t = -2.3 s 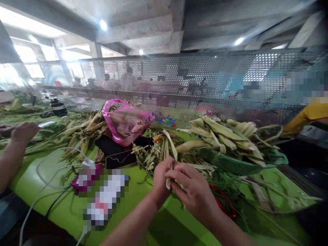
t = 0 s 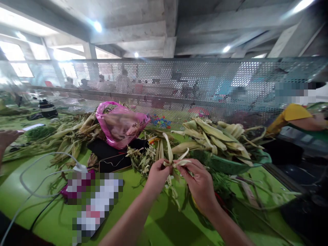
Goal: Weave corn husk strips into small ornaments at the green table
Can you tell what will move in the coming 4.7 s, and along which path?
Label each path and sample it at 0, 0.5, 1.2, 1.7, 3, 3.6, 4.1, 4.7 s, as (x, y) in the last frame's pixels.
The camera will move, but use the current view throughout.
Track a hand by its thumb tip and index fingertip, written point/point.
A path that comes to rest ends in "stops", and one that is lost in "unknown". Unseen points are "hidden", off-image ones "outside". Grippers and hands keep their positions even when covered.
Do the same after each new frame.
partly woven corn husk strip ornament: (172, 164) (176, 169) (175, 170) (174, 168) (176, 171) (177, 172) (177, 175) (177, 177)
left hand: (173, 167)/(171, 169) (180, 172)/(176, 174) (176, 173)/(176, 175) (178, 173)/(175, 173) (181, 181)/(178, 178) (181, 182)/(179, 178) (179, 183)/(176, 181) (183, 186)/(180, 185)
right hand: (178, 167)/(175, 165) (179, 164)/(177, 164) (193, 157)/(193, 158) (185, 164)/(179, 166) (181, 168)/(178, 165) (182, 170)/(181, 170) (183, 172)/(179, 175) (182, 175)/(178, 176)

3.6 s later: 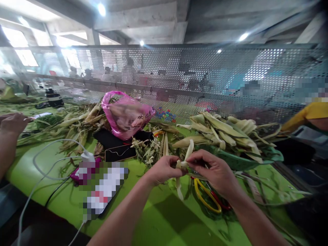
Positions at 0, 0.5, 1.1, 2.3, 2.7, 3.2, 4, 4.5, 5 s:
partly woven corn husk strip ornament: (183, 165) (183, 168) (183, 170) (182, 165) (178, 158) (165, 152) (160, 148) (173, 155) (174, 158)
left hand: (188, 175)/(185, 171) (185, 176)/(182, 174) (189, 179)/(186, 177) (189, 172)/(184, 173) (184, 160)/(180, 161) (169, 148)/(167, 148) (162, 143)/(160, 146) (175, 149)/(171, 154) (175, 150)/(171, 156)
right hand: (190, 163)/(188, 163) (190, 166)/(186, 168) (188, 168)/(185, 169) (189, 164)/(186, 164) (189, 161)/(186, 155) (170, 166)/(167, 164) (167, 172)/(169, 178) (185, 157)/(187, 164) (190, 157)/(192, 160)

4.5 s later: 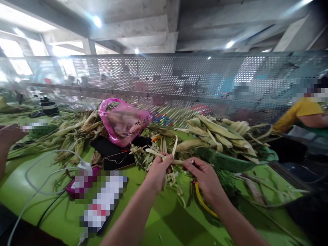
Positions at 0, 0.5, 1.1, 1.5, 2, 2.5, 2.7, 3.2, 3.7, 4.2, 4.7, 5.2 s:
partly woven corn husk strip ornament: (172, 161) (173, 163) (182, 167) (180, 168) (190, 174) (185, 168) (184, 167) (179, 164) (180, 165) (186, 169) (181, 165) (186, 167)
left hand: (173, 154)/(170, 159) (174, 155)/(170, 162) (185, 162)/(180, 171) (194, 179)/(191, 178) (198, 179)/(197, 185) (185, 166)/(186, 174) (183, 164)/(183, 172) (179, 159)/(177, 167) unknown
right hand: (184, 162)/(186, 169) (188, 162)/(191, 165) (191, 158)/(188, 159) (182, 168)/(182, 165) (192, 159)/(192, 158) (188, 161)/(187, 165) (189, 160)/(188, 165) (187, 164)/(188, 171) (187, 164)/(183, 167) (189, 163)/(192, 165) (187, 164)/(187, 168) (189, 162)/(189, 164)

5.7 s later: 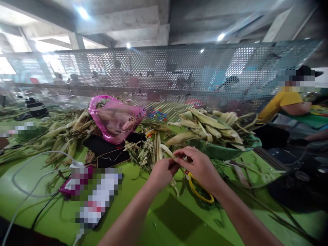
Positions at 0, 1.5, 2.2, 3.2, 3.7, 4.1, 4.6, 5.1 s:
partly woven corn husk strip ornament: (174, 159) (169, 154) (166, 154) (176, 156) (181, 154) (173, 156) (176, 158) (180, 159)
left hand: (182, 167)/(181, 168) (168, 150)/(170, 151) (165, 149)/(161, 155) (177, 156)/(175, 159) (154, 141)/(164, 145) (178, 160)/(178, 163) (178, 161)/(177, 164) (183, 162)/(180, 165)
right hand: (178, 158)/(177, 157) (170, 162)/(172, 164) (174, 156)/(173, 159) (180, 152)/(179, 153) (184, 152)/(184, 154) (178, 158)/(177, 158) (180, 156)/(179, 156) (180, 154)/(181, 158)

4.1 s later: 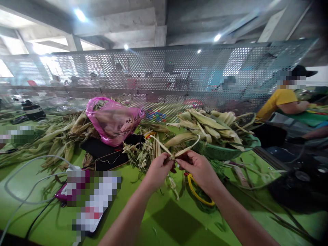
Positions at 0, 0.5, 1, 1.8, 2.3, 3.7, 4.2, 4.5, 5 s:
partly woven corn husk strip ornament: (172, 158) (175, 159) (179, 160) (173, 159) (173, 160) (171, 160) (174, 162) (171, 160) (168, 158)
left hand: (177, 162)/(177, 164) (177, 162)/(176, 165) (182, 163)/(179, 167) (176, 159)/(172, 161) (176, 160)/(174, 162) (176, 162)/(173, 161) (175, 166)/(176, 164) (172, 162)/(171, 162) (170, 158)/(167, 160)

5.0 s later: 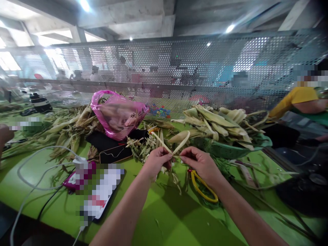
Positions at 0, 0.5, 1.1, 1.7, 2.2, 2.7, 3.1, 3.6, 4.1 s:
partly woven corn husk strip ornament: (172, 154) (169, 152) (166, 151) (177, 158) (170, 154) (172, 154) (172, 153) (171, 157) (177, 158)
left hand: (175, 154)/(172, 156) (172, 151)/(168, 153) (170, 149)/(166, 150) (178, 155)/(177, 156) (172, 155)/(170, 154) (176, 156)/(176, 155) (174, 153)/(173, 156) (172, 159)/(172, 162) (179, 165)/(179, 168)
right hand: (180, 157)/(181, 156) (179, 159)/(173, 155) (169, 172)/(161, 171) (182, 154)/(183, 156) (175, 164)/(175, 160) (179, 158)/(177, 150) (180, 157)/(179, 157) (179, 158)/(176, 158) (177, 158)/(183, 156)

